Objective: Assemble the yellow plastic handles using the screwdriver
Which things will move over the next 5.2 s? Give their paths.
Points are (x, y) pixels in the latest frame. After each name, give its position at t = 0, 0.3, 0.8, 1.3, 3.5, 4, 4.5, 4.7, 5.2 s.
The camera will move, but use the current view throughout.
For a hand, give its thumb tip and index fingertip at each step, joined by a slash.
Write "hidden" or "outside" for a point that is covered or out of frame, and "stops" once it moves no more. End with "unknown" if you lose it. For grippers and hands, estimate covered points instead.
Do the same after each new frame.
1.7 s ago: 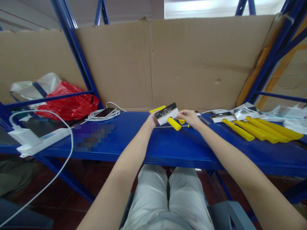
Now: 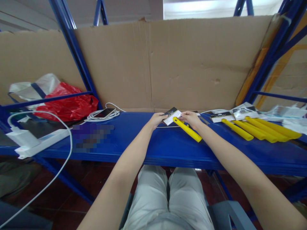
assembled yellow scraper: (185, 128) (184, 128) (183, 129) (183, 129) (243, 133) (241, 129) (234, 128) stops
black and white packaging card: (172, 116) (170, 118) (168, 118) (168, 118) (218, 118) stops
yellow T-shaped scraper handle: (181, 120) (181, 120) (181, 120) (181, 120) (181, 120) (181, 120) (178, 117) (176, 117) (174, 118)
left hand: (169, 116)/(169, 116) (166, 117)/(167, 113) (164, 117)/(165, 113) (161, 115)/(163, 112) (162, 115)/(163, 113) (162, 116)/(164, 115) (166, 121)/(169, 120) (168, 122)/(170, 119) (170, 125)/(174, 120)
right hand: (180, 115)/(181, 114) (178, 117)/(179, 115) (173, 125)/(173, 120) (174, 124)/(169, 122) (220, 119)/(224, 114) (218, 116)/(223, 113) (183, 121)/(180, 119) (180, 122)/(175, 121) (177, 126)/(171, 121)

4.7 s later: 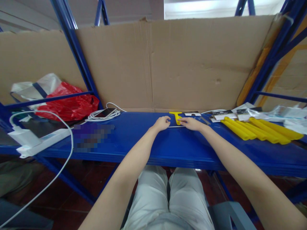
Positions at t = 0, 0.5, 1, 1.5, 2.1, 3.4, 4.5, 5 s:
yellow T-shaped scraper handle: (177, 118) (174, 118) (171, 119) stops
right hand: (180, 122)/(176, 121) (178, 126)/(171, 122) (177, 127)/(170, 123) (177, 128)/(170, 125) (183, 126)/(181, 127) (207, 121)/(203, 122) (202, 121)/(208, 120) (205, 122)/(208, 120)

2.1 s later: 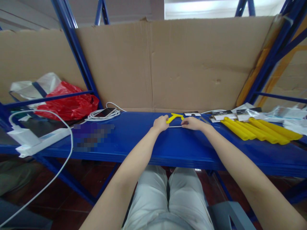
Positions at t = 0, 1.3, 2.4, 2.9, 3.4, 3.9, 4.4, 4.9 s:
metal scraper blade: (205, 119) (205, 119) (205, 121) (206, 120) (195, 120) (181, 118) (177, 121) (177, 122)
right hand: (183, 126)/(180, 127) (206, 121)/(203, 122) (202, 121)/(208, 120) (205, 122)/(208, 120) unknown

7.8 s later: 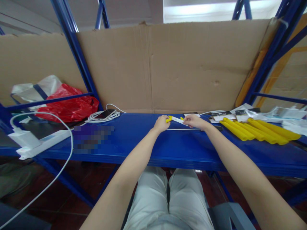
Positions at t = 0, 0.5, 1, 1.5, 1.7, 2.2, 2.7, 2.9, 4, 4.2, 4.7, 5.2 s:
yellow T-shaped scraper handle: (168, 119) (169, 121) (172, 118) (172, 117) (172, 117) (171, 118) (164, 123) (164, 123) (168, 124) (168, 124) (162, 124) (162, 125)
metal scraper blade: (178, 120) (182, 119) (186, 113) (185, 112) (185, 112) (184, 113) (179, 118) (180, 117) (186, 122) (186, 122) (178, 119) (177, 121)
left hand: (169, 122)/(169, 120) (163, 126)/(167, 119) (166, 123)/(171, 117) (166, 122)/(170, 117) (166, 122)/(170, 116) (167, 122)/(170, 116) (168, 123)/(178, 118) (168, 123)/(179, 118) (174, 125)/(184, 120) (174, 125)/(185, 120) (170, 124)/(177, 119) (169, 125)/(175, 120)
right hand: (182, 123)/(184, 123) (185, 121)/(187, 122) (187, 116)/(189, 117) (186, 116)/(188, 117) (185, 115)/(188, 117) (185, 116)/(187, 119) (178, 120)/(182, 122) (178, 122)/(182, 123) (183, 116)/(185, 118) (182, 116)/(184, 118) (186, 118)/(186, 121) (184, 122)/(185, 122)

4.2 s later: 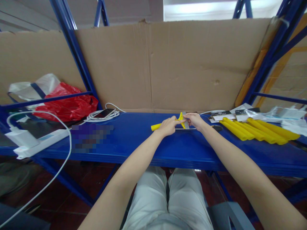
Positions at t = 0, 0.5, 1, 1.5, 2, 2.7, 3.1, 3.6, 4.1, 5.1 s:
yellow T-shaped scraper handle: (168, 124) (162, 124) stops
metal scraper blade: (186, 121) (178, 118) (177, 121) (178, 120) (178, 120) (177, 120) (178, 120) hidden hidden hidden
small yellow clamp plate: (184, 120) (184, 120) (183, 119) (187, 118) (193, 113) (187, 115) (183, 115) (177, 118) stops
left hand: (174, 124)/(184, 120) (169, 123)/(176, 118) (169, 125)/(175, 120) (169, 125)/(175, 118) (169, 125)/(176, 119) (169, 125)/(175, 119) (169, 125)/(174, 117) (170, 125)/(172, 115) (171, 125)/(174, 115) (171, 123)/(176, 117)
right hand: (182, 115)/(183, 117) (186, 118)/(185, 120) (184, 122)/(185, 121) (191, 116)/(190, 118) (194, 108)/(194, 108) (186, 114)/(185, 114) (180, 114)/(183, 115) (175, 118)/(180, 120) stops

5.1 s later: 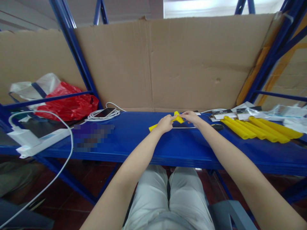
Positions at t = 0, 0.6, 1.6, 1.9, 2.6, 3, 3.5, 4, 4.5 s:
small yellow clamp plate: (178, 117) (178, 119) (181, 120) (182, 121) stops
left hand: (171, 122)/(177, 116) (173, 123)/(178, 117) (176, 124)/(180, 118) (177, 125)/(180, 119) stops
right hand: (177, 116)/(181, 117) (176, 118)/(180, 120) (200, 122)/(194, 118) (198, 121)/(193, 117) (196, 119)/(195, 121) (198, 120)/(196, 122) (181, 116)/(182, 117) (182, 117)/(181, 118) (180, 117)/(180, 114)

